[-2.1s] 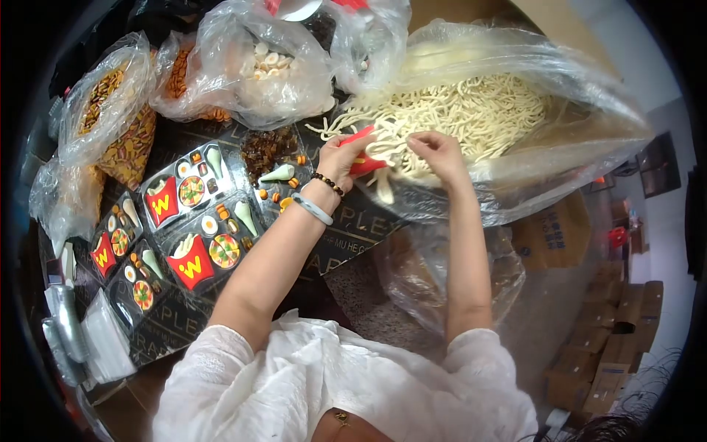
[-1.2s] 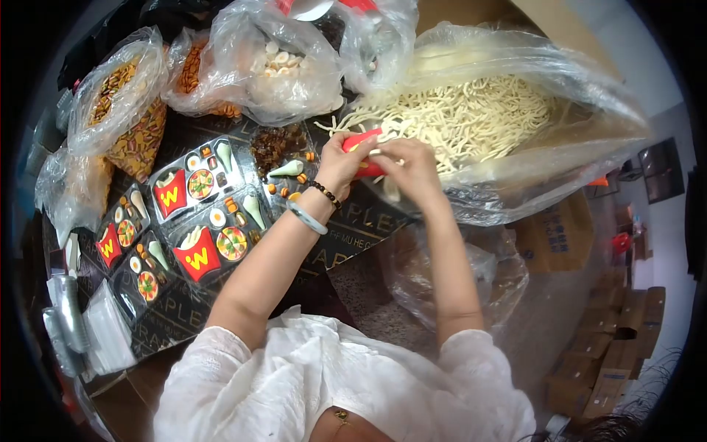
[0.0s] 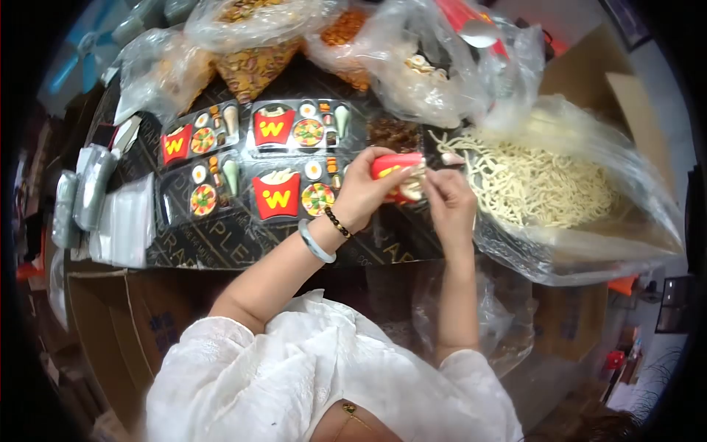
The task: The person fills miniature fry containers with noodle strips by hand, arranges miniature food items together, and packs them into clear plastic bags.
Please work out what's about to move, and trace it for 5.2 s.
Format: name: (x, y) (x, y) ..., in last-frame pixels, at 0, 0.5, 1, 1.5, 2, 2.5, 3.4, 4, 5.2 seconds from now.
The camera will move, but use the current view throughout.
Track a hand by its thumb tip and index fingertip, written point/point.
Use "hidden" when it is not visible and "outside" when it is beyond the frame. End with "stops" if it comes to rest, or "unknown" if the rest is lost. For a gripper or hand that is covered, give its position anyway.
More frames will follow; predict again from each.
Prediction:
red miniature fry container: (395, 175) (230, 185) (184, 195) (217, 181) (280, 169) (323, 182) (178, 210) (184, 194) (198, 205)
bunch of pale noodle strips: (414, 183) (332, 177) (242, 175) (168, 177) (249, 161) (302, 168) (146, 206) hidden hidden
left hand: (407, 169)/(396, 156) (208, 184)/(196, 180) (156, 208)/(153, 199) (171, 193)/(176, 177) (237, 179)/(242, 157) (282, 175)/(288, 163) (144, 213)/(144, 209) (154, 208)/(150, 199) (91, 192)/(91, 198)
right hand: (425, 182)/(427, 169) (218, 191)/(215, 187) (154, 198)/(160, 198) (162, 171)/(167, 171) (250, 154)/(254, 154) (498, 161)/(523, 149) (148, 215)/(155, 216) (156, 198)/(162, 198) (156, 230)/(156, 185)

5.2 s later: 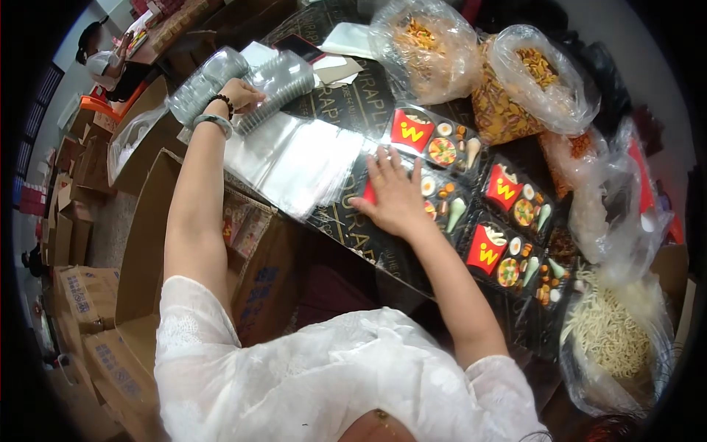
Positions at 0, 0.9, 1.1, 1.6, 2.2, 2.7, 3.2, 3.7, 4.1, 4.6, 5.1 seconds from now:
clear plastic tray lid: hidden hidden hidden (258, 111) (425, 197) (418, 198) (418, 203) (416, 206) (406, 207) stops
left hand: (264, 95)/(259, 100) (267, 94)/(260, 98) (267, 94)/(260, 97) (258, 101)/(260, 98) (402, 170)/(417, 161) (380, 188)/(375, 160) (367, 186)/(361, 170) (369, 191)/(368, 180) (307, 206)/(306, 191) (305, 179)/(297, 186) (306, 200)/(311, 190)

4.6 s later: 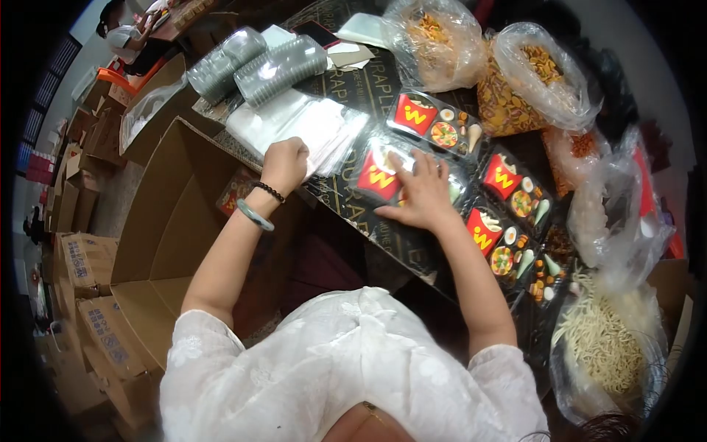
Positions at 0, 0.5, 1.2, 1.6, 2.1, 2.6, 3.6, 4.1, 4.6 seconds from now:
red miniature fry container: (379, 177) (379, 177) (322, 175) (312, 148) (336, 154) (355, 174) (357, 171) (336, 154) (379, 335)
bunch of pale noodle strips: hidden hidden (320, 156) hidden hidden hidden hidden (351, 142) hidden
clear tray of miniature foods: (403, 186) (403, 186) (342, 174) (345, 158) (371, 174) (384, 182) (394, 189) (363, 174) (389, 322)
clear plastic tray lid: (403, 182) (403, 182) (343, 172) (346, 156) (371, 172) (384, 180) (394, 187) (363, 172) hidden
clear plastic packaging bag: (309, 133) (311, 135) (308, 133) (317, 136) (347, 160) (368, 174) (389, 184) (374, 181) (395, 298)
left hand: (309, 149)/(301, 156) (308, 170)/(314, 160) (294, 154)/(308, 130) (308, 177)/(336, 144) (332, 187)/(358, 145) (341, 193)/(364, 156) (368, 197)/(382, 161) (401, 237)/(435, 204) (385, 266)/(413, 208)
right hand: (383, 210)/(394, 154) (384, 210)/(394, 154) (340, 198)/(329, 145) (319, 175)/(345, 126) (397, 193)/(404, 186) (382, 214)/(395, 162) (413, 204)/(452, 181) (404, 210)/(410, 201) (458, 267)/(458, 259)

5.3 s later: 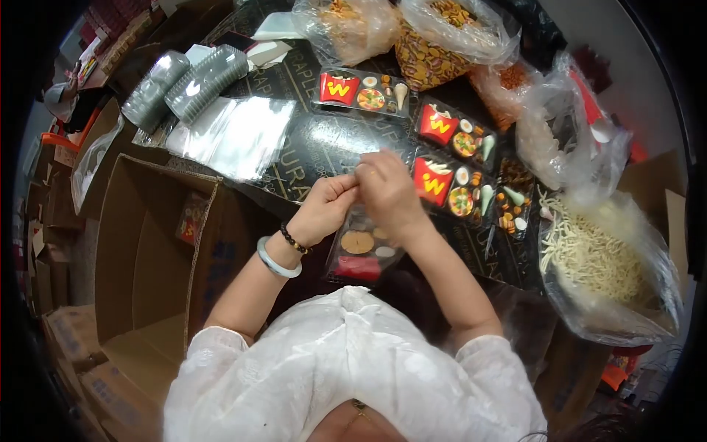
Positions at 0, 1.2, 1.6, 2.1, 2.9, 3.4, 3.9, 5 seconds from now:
red miniature fry container: (357, 266) (322, 248) (309, 254) stops
bunch of pale noodle strips: hidden (332, 235) (311, 238) stops
clear tray of miniature foods: (362, 245) (354, 251) (332, 248) (339, 257) stops
clear tray of miniature foods: (453, 189) (453, 194) (407, 196) (355, 166) (367, 169) stops
clear plastic tray lid: hidden (354, 251) (332, 248) (339, 257) stops
clear plastic tray lid: hidden hidden hidden hidden (199, 90) (356, 78) (415, 94) (426, 101)
clear plastic tray lid: hidden hidden hidden hidden hidden (363, 71) (428, 88) (442, 99)
clear plastic packaging bag: (362, 238) (357, 251) (332, 248) (339, 257) stops
left hand: (360, 189)/(372, 183) (369, 286)/(386, 280) (374, 288)/(381, 271) (211, 83)/(200, 90) (204, 87)/(204, 87) (298, 73)/(305, 74) (413, 137)/(417, 138) (416, 124)/(428, 128)
right hand: (358, 178)/(360, 171) (444, 229)/(473, 177) (408, 232)/(427, 170) (371, 205)/(388, 144) (382, 213)/(398, 156) (432, 104)/(462, 58) (424, 137)/(443, 107) (449, 146)/(435, 118)

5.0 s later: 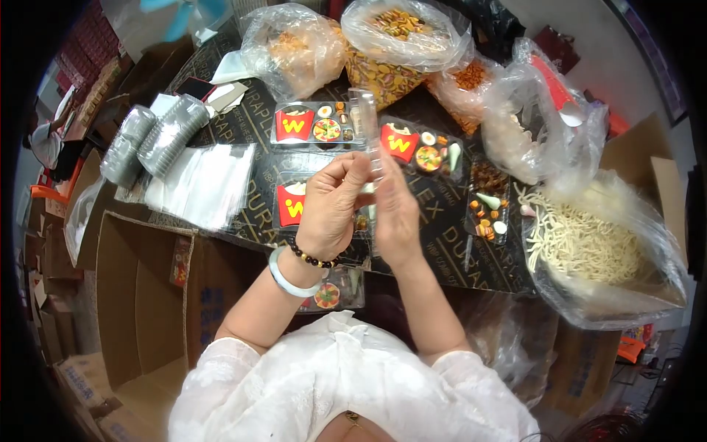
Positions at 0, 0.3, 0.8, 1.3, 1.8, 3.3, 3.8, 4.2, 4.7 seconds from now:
clear tray of miniature foods: (320, 208) (320, 208) (320, 208) (320, 208) (320, 208) (320, 208) (300, 214) (257, 211) (245, 208)
clear plastic tray lid: (362, 133) (361, 131) (370, 123) (332, 196) (323, 200) (333, 206) (304, 211) (261, 208) (249, 206)
clear plastic tray lid: (369, 133) (368, 131) (376, 124) (475, 177) (459, 216) stops
left hand: (353, 160)/(370, 159) (361, 158)/(371, 164) (381, 170)/(386, 143) (339, 163)/(357, 136) (289, 196)/(278, 173) (216, 206)/(219, 177) (201, 194)/(202, 172) (210, 200)/(213, 177) (201, 200)/(204, 179)
right hand: (387, 179)/(375, 148) (383, 178)/(373, 150) (383, 181)/(397, 145) (493, 153)/(513, 152) (348, 247)/(330, 181) (317, 243)/(305, 187) (304, 243)/(276, 197) (266, 236)/(235, 193) (255, 230)/(227, 188)

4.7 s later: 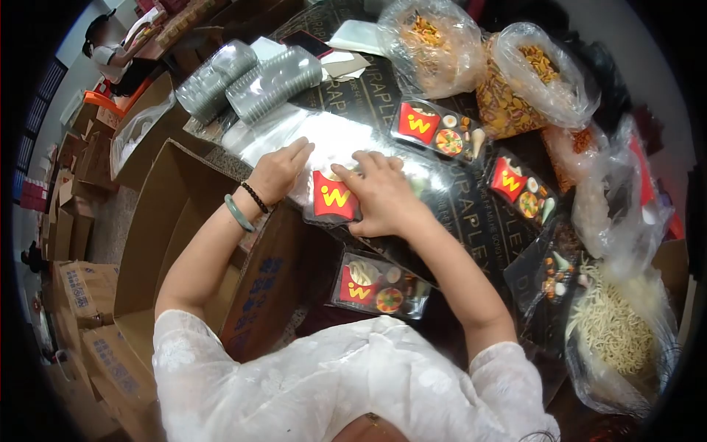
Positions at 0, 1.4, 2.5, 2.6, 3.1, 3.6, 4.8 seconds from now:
clear tray of miniature foods: (360, 199) (449, 328) (420, 280) (422, 281) (418, 289) (408, 314) (418, 323)
clear plastic tray lid: (360, 196) (441, 311) (418, 278) (420, 279) (416, 288) (407, 311) (418, 323)
clear plastic tray lid: (539, 274) (539, 274) (539, 274) (539, 274) (539, 274) (539, 274) (487, 230)
clear plastic packaging bag: (315, 160) (451, 321) (425, 268) (427, 271) (419, 284) (409, 315) (420, 323)
left hand: (298, 167)/(310, 147) (367, 285)/(461, 233) (404, 211)/(412, 206) (406, 212)/(412, 207) (389, 236)/(389, 219) (405, 347)/(421, 335) (480, 260)/(487, 246)
right hand: (355, 222)/(340, 167) (479, 305)/(497, 280) (554, 200)/(550, 195) (491, 226)/(506, 200) (462, 272)/(460, 270) (570, 391)/(567, 376) (499, 269)/(523, 224)

